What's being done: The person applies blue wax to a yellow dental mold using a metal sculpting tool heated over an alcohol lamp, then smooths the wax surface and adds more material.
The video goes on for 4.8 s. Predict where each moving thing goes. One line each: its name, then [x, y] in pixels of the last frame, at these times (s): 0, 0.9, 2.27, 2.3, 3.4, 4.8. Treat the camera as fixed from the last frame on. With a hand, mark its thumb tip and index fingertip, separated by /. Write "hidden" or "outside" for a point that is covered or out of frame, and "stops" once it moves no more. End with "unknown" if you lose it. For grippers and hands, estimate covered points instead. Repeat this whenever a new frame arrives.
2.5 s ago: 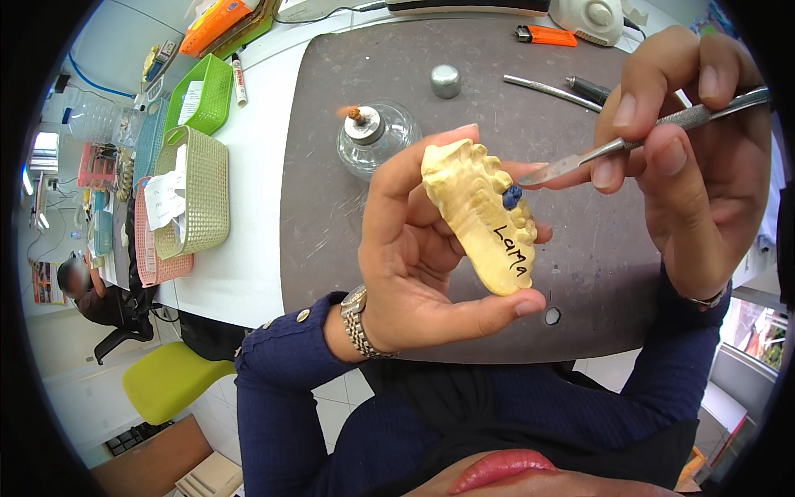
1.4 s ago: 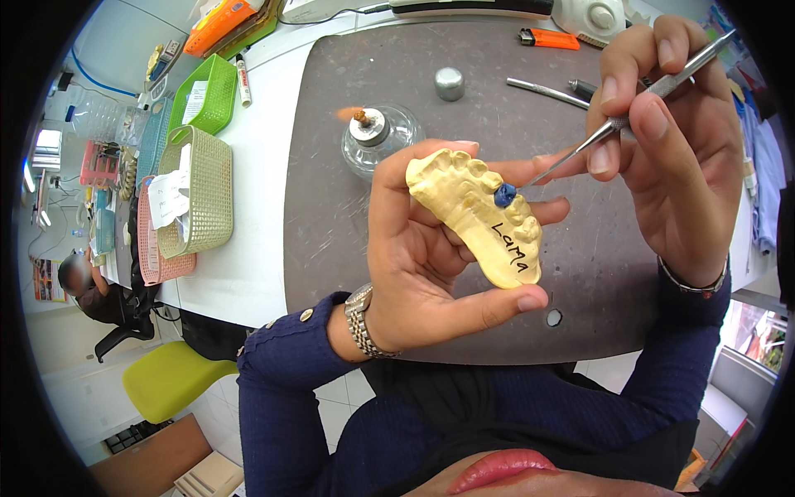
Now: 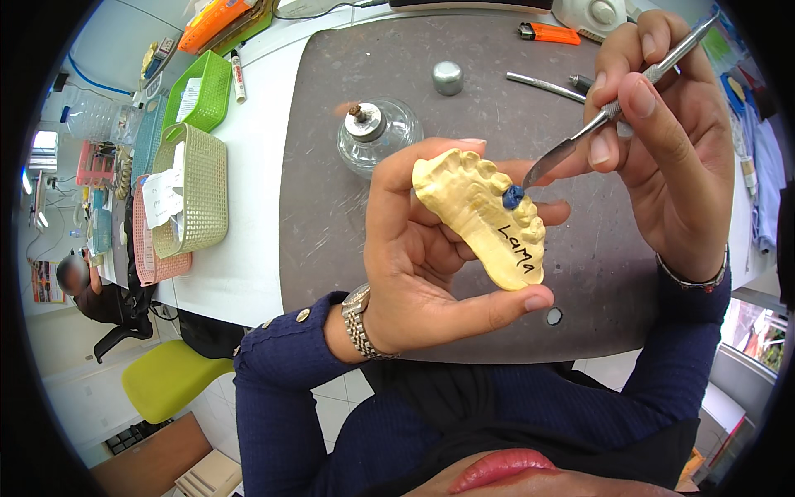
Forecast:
yellow dental mold with blue wax tooth: [481, 216] [477, 217] [475, 207] [475, 206] [475, 206] [476, 197]
metal sculpting tool: [625, 101] [618, 103] [616, 100] [616, 100] [612, 102] [602, 100]
left hand: [531, 313]/[469, 119] [525, 315]/[464, 120] [339, 285]/[489, 126] [340, 287]/[490, 127] [401, 290]/[487, 130] [473, 348]/[452, 88]
right hand: [634, 81]/[655, 43] [615, 90]/[647, 50] [645, 76]/[621, 21] [642, 76]/[619, 21] [638, 79]/[625, 24] [627, 73]/[619, 28]

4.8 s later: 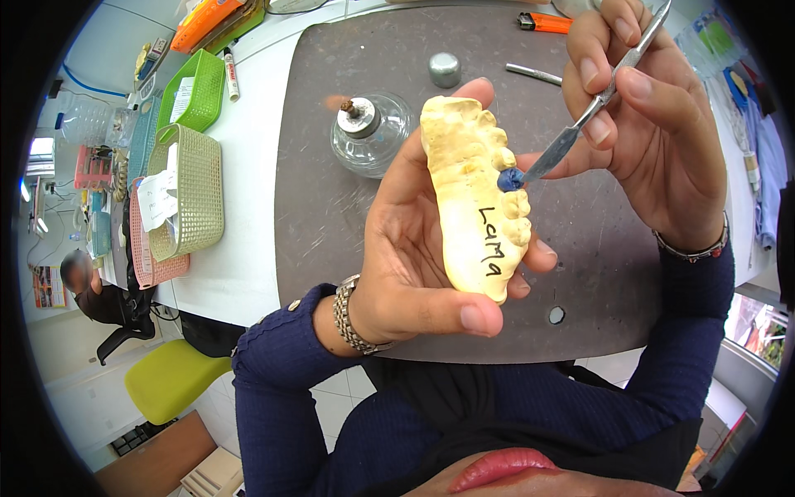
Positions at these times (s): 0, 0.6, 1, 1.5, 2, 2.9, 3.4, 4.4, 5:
yellow dental mold with blue wax tooth: [475, 196] [474, 196] [473, 194] [474, 183] [474, 188] [471, 199] [471, 200] [480, 181] [509, 197]
metal sculpting tool: [609, 93] [612, 97] [611, 96] [598, 56] [591, 82] [579, 89] [576, 85] [594, 35] [531, 45]
left hand: [471, 354]/[449, 80] [490, 342]/[436, 91] [492, 334]/[435, 93] [525, 279]/[452, 89] [531, 296]/[460, 92] [531, 295]/[430, 92] [526, 305]/[439, 96] [531, 264]/[471, 112] [509, 232]/[516, 155]
right hand: [635, 66]/[625, 19] [638, 67]/[627, 19] [633, 69]/[622, 23] [618, 41]/[611, 17] [617, 66]/[588, 35] [599, 74]/[576, 39] [597, 66]/[567, 37] [601, 33]/[601, 28] [551, 28]/[570, 20]

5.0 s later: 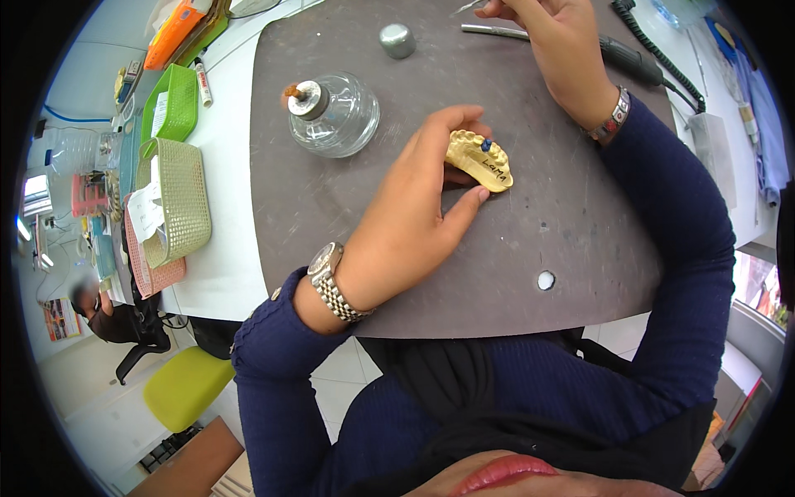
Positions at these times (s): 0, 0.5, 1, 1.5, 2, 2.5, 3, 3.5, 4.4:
yellow dental mold with blue wax tooth: [479, 159] [474, 155] [475, 157] [477, 159] [470, 152] [469, 139] [462, 129] [499, 140] [538, 136]
metal sculpting tool: [484, 2] [470, 11] [457, 19] [470, 15] outside outside outside [571, 112] [551, 101]
left hand: [485, 196]/[480, 114] [477, 174]/[471, 113] [467, 153]/[462, 133] [465, 154]/[458, 136] [465, 152]/[454, 131] [462, 134]/[456, 121] [454, 129]/[446, 114] [481, 140]/[491, 116] [531, 168]/[541, 109]
right hand: outside outside outside outside outside [457, 2]/outside [553, 14]/outside [553, 84]/[546, 84] [561, 147]/[562, 120]

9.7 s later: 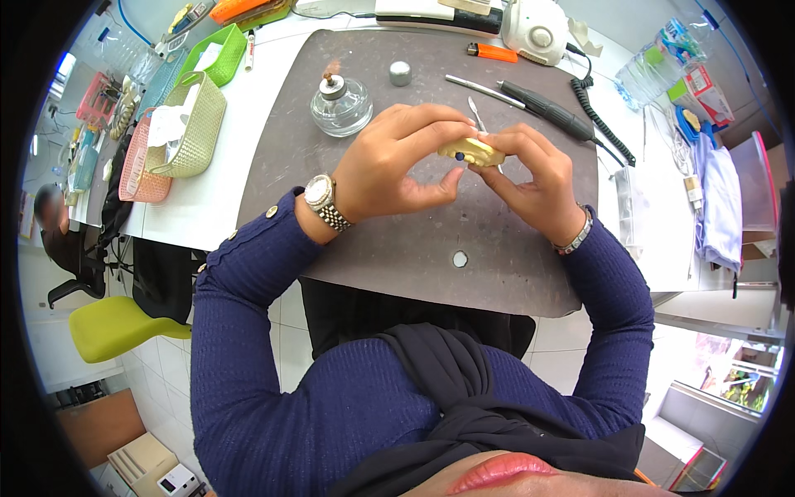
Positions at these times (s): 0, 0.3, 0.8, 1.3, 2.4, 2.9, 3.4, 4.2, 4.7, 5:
yellow dental mold with blue wax tooth: [472, 152] [467, 156] [473, 158] [471, 160] [464, 174] [457, 176] [456, 175] [458, 180] stops
metal sculpting tool: [482, 127] [482, 127] [482, 127] [482, 127] [482, 127] [497, 135] [524, 127] [507, 115] [496, 115] [498, 128]
left hand: [451, 164]/[468, 133] [450, 162]/[462, 137] [451, 152]/[460, 138] [449, 151]/[455, 145] [455, 177]/[457, 158] [442, 189]/[462, 159] [443, 187]/[461, 156] [454, 180]/[453, 163] stops
right hand: [480, 167]/[484, 141] [476, 173]/[479, 154] [478, 168]/[481, 160] [475, 165]/[480, 163] [522, 105]/[528, 105] [507, 148]/[507, 128] [527, 149]/[525, 133] [505, 134]/[509, 130] [488, 153]/[496, 145] [482, 164]/[493, 157]

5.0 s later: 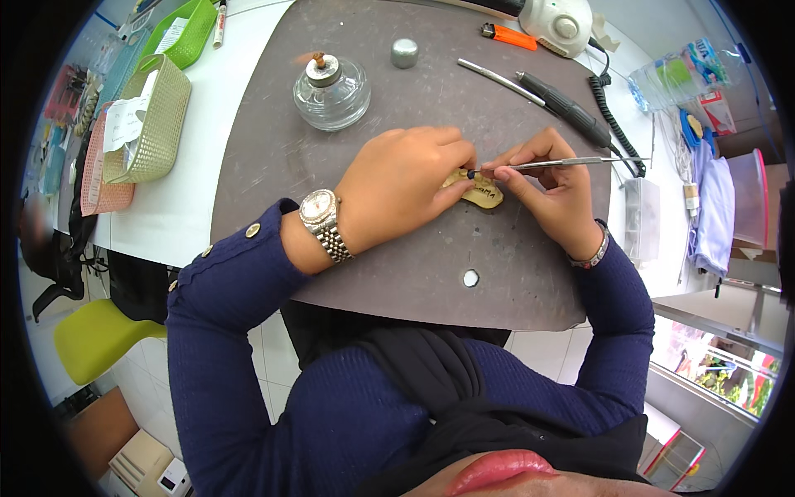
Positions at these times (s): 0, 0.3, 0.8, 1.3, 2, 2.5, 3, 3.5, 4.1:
metal sculpting tool: [559, 163] [559, 176] [557, 185] [544, 151] [550, 170] [548, 178] [547, 176] [545, 182] [549, 173]
right hand: [502, 172]/[515, 164] [504, 176]/[518, 170] [506, 179]/[521, 171] [520, 164]/[529, 151] [506, 176]/[518, 164] [504, 177]/[515, 170] [505, 178]/[516, 168] stops

